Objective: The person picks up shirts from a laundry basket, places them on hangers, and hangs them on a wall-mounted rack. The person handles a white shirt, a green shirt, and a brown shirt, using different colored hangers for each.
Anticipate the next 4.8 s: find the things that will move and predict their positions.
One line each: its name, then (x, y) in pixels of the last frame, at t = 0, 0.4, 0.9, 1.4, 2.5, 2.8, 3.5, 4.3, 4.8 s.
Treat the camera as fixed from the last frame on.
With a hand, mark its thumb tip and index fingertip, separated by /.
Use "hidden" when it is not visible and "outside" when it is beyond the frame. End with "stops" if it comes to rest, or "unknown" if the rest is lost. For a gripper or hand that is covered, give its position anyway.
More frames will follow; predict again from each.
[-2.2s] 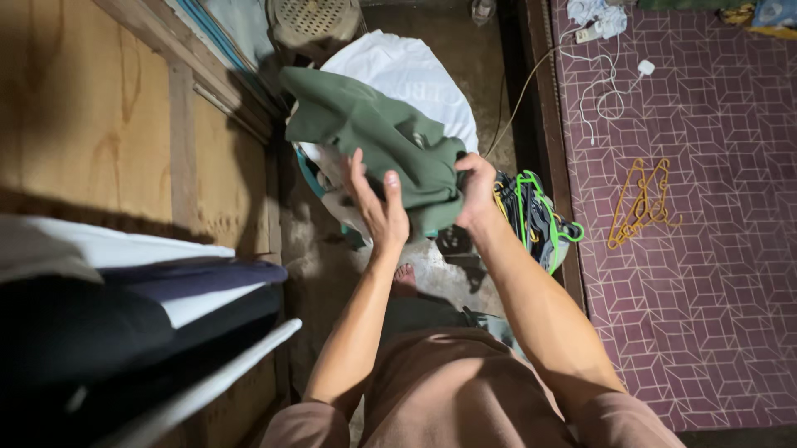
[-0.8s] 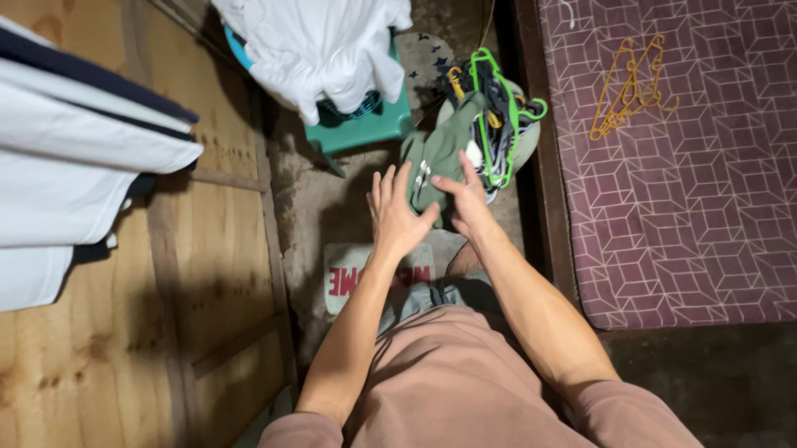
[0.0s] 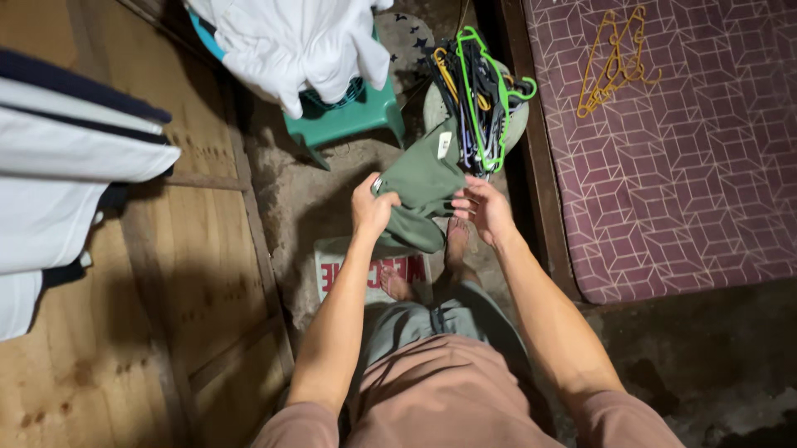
dark green T-shirt: (418, 189) (427, 199) (427, 196) (426, 195) (376, 236) (380, 260) (393, 246) (367, 258) (316, 241)
bright green plastic hanger: (491, 97) (491, 97) (485, 86) (496, 106) (188, 262) (99, 329) (275, 209) (281, 237) (238, 263)
left hand: (395, 200)/(385, 182) (407, 199)/(402, 189) (410, 200)/(404, 191) (410, 204)/(403, 198) (351, 259)/(326, 232) (328, 237)/(301, 182) (344, 227)/(332, 216) (332, 246)/(327, 238) (255, 208)/(257, 200)
right hand: (474, 188)/(465, 178) (487, 178)/(483, 176) (487, 163)/(492, 162) (501, 179)/(502, 176) (400, 200)/(394, 189) (386, 220)/(376, 208) (423, 192)/(420, 177) (416, 207)/(416, 200) (416, 207)/(407, 198)

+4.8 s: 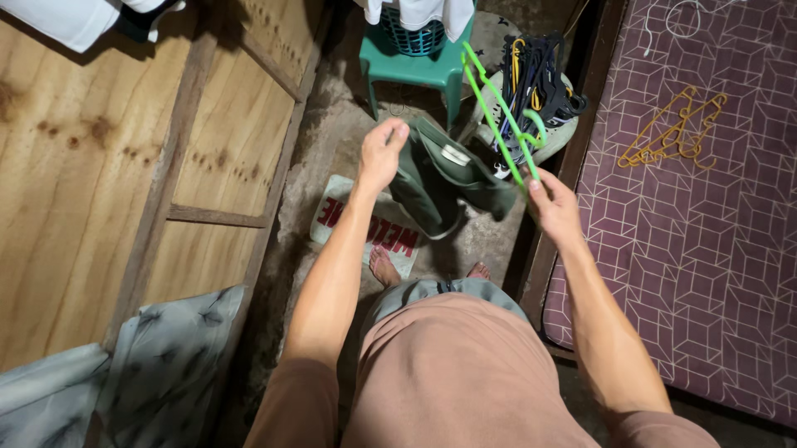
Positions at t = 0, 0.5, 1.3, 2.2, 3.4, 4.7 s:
dark green T-shirt: (436, 177) (373, 151) (403, 194) (425, 180) (425, 173) (414, 179)
bright green plastic hanger: (508, 124) (516, 147) (509, 154) (512, 151) (548, 149) (490, 135)
left hand: (404, 127)/(403, 123) (377, 105)/(374, 103) (395, 123)/(392, 119) (431, 126)/(433, 118) (449, 121)/(444, 101) (436, 125)/(435, 118)
right hand: (530, 181)/(522, 172) (577, 170)/(574, 181) (566, 159)/(565, 172) (570, 150)/(569, 172) (453, 126)/(451, 108) (490, 128)/(490, 120)

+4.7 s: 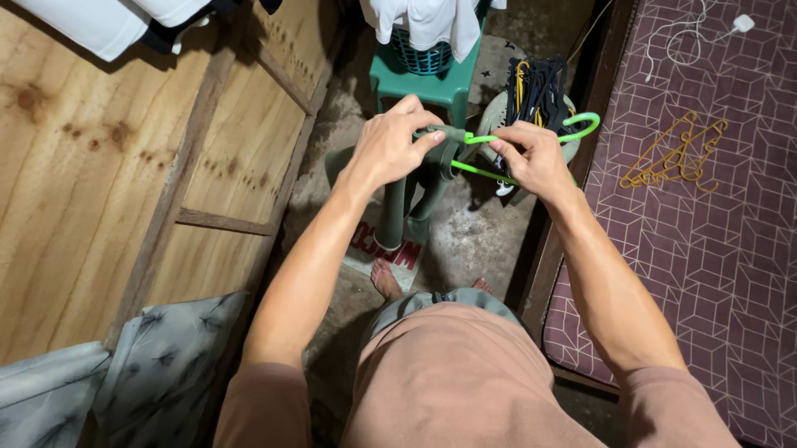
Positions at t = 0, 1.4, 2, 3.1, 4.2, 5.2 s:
dark green T-shirt: (413, 187) (439, 184) (458, 192) (407, 193) (411, 179) (410, 187)
bright green plastic hanger: (492, 149) (588, 168) (585, 168) (481, 145) (453, 127) (423, 143)
left hand: (439, 135)/(439, 128) (397, 158)/(416, 141) (447, 162)/(447, 150) (443, 137)/(445, 133) (403, 128)/(395, 119) (382, 160)/(373, 151)
right hand: (492, 143)/(493, 135) (501, 160)/(512, 157) (495, 163)/(505, 157) (505, 146)/(506, 147) (475, 135)/(467, 122) (507, 146)/(510, 131)

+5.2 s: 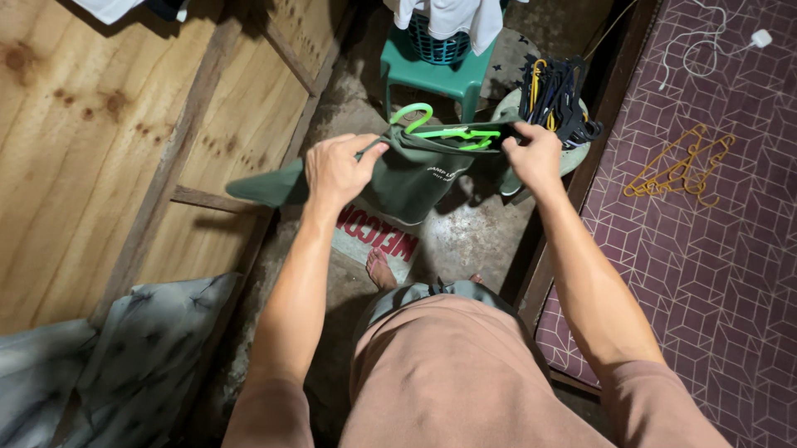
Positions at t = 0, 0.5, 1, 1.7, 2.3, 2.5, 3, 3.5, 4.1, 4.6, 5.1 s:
dark green T-shirt: (411, 177) (423, 173) (429, 186) (448, 178) (445, 164) (472, 181) (437, 172) (446, 177) (466, 163) (423, 152) (431, 150)
bright green plastic hanger: (426, 132) (418, 129) (452, 134) (499, 120) (530, 123) (493, 132) (443, 114) (448, 111) (492, 106) (439, 67) (432, 61)
left hand: (384, 146)/(376, 137) (399, 154)/(391, 146) (423, 152)/(416, 145) (396, 157)/(375, 129) (344, 130)/(322, 105) (438, 149)/(426, 104) (388, 105)/(391, 104) (397, 101)/(399, 98) (417, 118)/(406, 104) (365, 72)/(351, 65) (351, 62)/(333, 30)
right hand: (509, 140)/(513, 124) (442, 181)/(440, 166) (470, 153)/(469, 140) (521, 142)/(523, 142) (566, 139)/(567, 137) (533, 144)/(534, 141) (553, 146)/(567, 144) (550, 145)/(570, 122) (545, 119)/(546, 110) (538, 120)/(544, 110) (509, 129)/(516, 131)

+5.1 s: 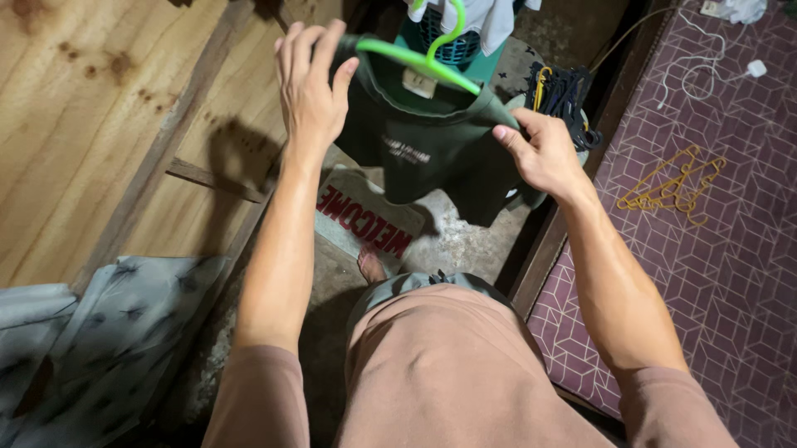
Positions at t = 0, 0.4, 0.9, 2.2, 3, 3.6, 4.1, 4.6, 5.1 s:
dark green T-shirt: (423, 147) (417, 125) (421, 167) (479, 114) (472, 148) (377, 151) (333, 142) (283, 70) outside
bright green plastic hanger: (427, 62) (409, 70) (394, 73) (614, 1) (474, 71) (341, 72) (305, 59) outside outside
left hand: (351, 59)/(336, 26) (433, 137)/(422, 117) (411, 130)/(402, 117) (301, 181)/(290, 181) (398, 118)/(375, 75) (272, 103)/(269, 99) (239, 96)/(232, 90) outside outside
right hand: (495, 130)/(501, 133) (448, 150)/(450, 150) (449, 155)/(450, 156) (633, 88)/(619, 76) (564, 126)/(549, 120) (598, 107)/(587, 94) (379, 74)/(369, 45) outside outside

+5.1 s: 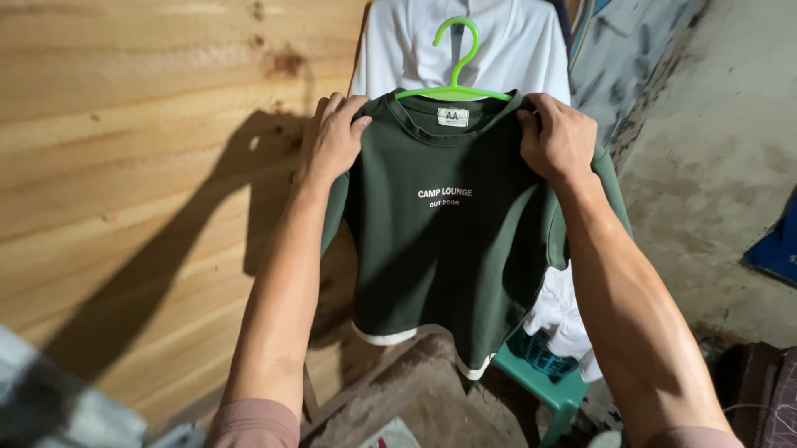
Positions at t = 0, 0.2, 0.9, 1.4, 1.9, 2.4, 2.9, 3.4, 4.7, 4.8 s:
dark green T-shirt: (442, 230) (458, 200) (470, 127) (470, 135) (475, 135) (472, 132) (322, 199) stops
bright green plastic hanger: (453, 91) (475, 64) outside outside (488, 8) (481, 12) hidden hidden hidden hidden
left hand: (369, 119)/(367, 99) (387, 86)/(390, 65) outside (406, 18)/(405, 17) (408, 49)/(408, 16) (415, 97)/(401, 59) (407, 166)/(398, 147) (456, 314)/(451, 294) (483, 362)/(479, 352) (480, 346)/(477, 336)
right hand: (521, 112)/(529, 101) (540, 83)/(551, 80) outside outside/(554, 5) (545, 26)/(551, 10) (575, 65)/(590, 32) (532, 175)/(539, 143) (528, 330)/(533, 305) (530, 402)/(528, 393) (530, 384)/(527, 375)

